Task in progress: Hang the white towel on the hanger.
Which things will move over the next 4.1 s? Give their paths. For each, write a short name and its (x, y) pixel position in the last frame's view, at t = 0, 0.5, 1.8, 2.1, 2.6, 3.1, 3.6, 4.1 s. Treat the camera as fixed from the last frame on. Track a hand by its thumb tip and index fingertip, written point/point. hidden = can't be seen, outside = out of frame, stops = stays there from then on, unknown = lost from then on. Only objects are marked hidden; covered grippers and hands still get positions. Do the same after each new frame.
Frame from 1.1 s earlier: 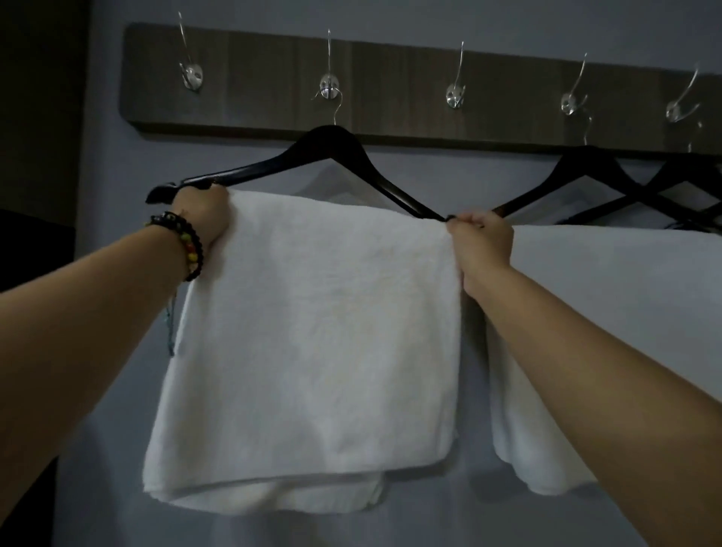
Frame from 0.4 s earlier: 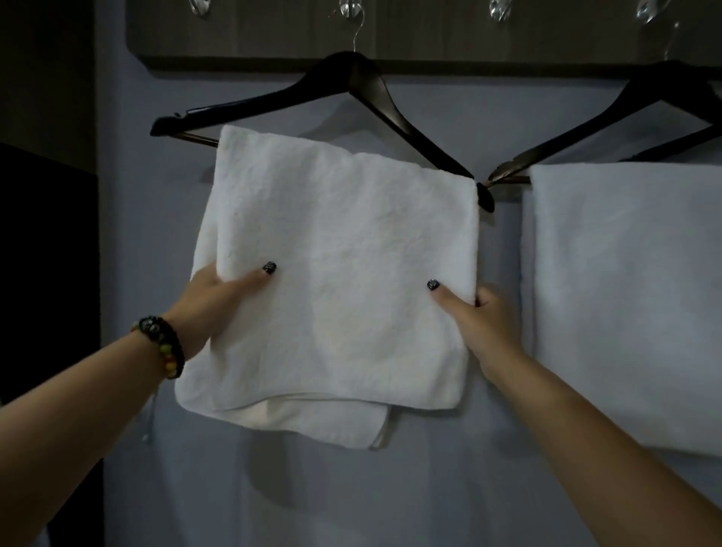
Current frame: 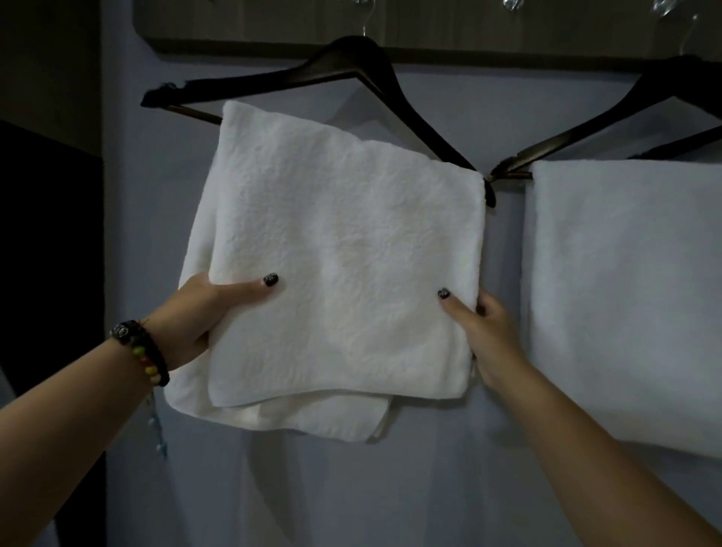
white towel: (338, 271) (315, 271) (303, 275) (289, 271) (289, 262) (298, 272) (335, 289) (367, 292)
black hanger: (352, 61) (348, 59) (335, 61) (338, 70) (341, 67) (338, 55) (364, 65) (367, 63)
left hand: (281, 286)/(275, 274) (211, 240)/(211, 266) (189, 280)/(215, 284) (188, 265)/(205, 278) (188, 261)/(177, 285) (207, 290)/(193, 287) (228, 205)/(234, 237) (258, 121)/(246, 148)
right hand: (439, 292)/(441, 291) (390, 333)/(395, 325) (337, 372)/(343, 379) (307, 396)/(312, 421) (303, 392)/(310, 411) (338, 387)/(336, 383) (453, 162)/(484, 173) (481, 153)/(492, 155)

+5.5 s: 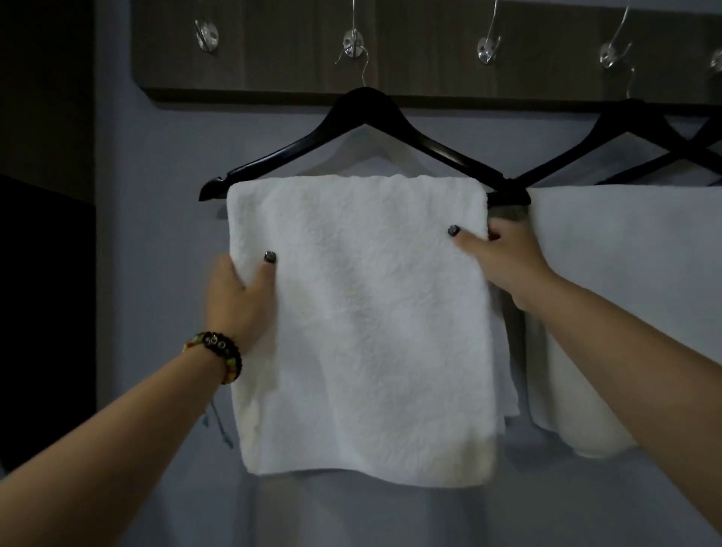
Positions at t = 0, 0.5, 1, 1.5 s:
white towel: (367, 327) (376, 320) (370, 306) (357, 314)
left hand: (265, 252)/(254, 258) (296, 386)/(287, 383) (288, 408)/(245, 382) (361, 305)/(344, 256)
right hand: (451, 226)/(457, 234) (472, 328)/(476, 345) (493, 388)/(510, 371) (390, 283)/(400, 242)

